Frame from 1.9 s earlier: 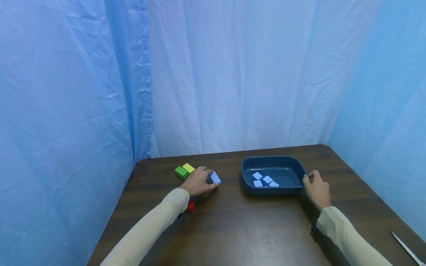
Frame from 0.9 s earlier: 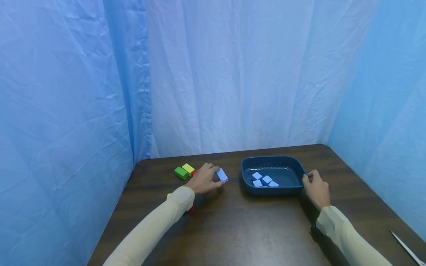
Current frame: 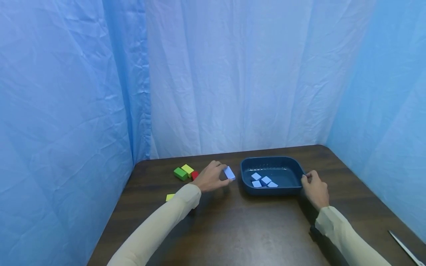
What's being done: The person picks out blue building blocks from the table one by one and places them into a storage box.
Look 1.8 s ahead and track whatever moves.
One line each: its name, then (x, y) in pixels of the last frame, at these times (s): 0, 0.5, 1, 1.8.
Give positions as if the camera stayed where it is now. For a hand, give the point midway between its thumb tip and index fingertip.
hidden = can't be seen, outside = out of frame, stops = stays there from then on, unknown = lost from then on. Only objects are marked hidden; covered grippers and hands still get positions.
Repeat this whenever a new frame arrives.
light blue rectangular block: (229, 174) (235, 173) (242, 172) (256, 174)
left hand: (227, 173) (234, 173) (241, 173) (254, 174)

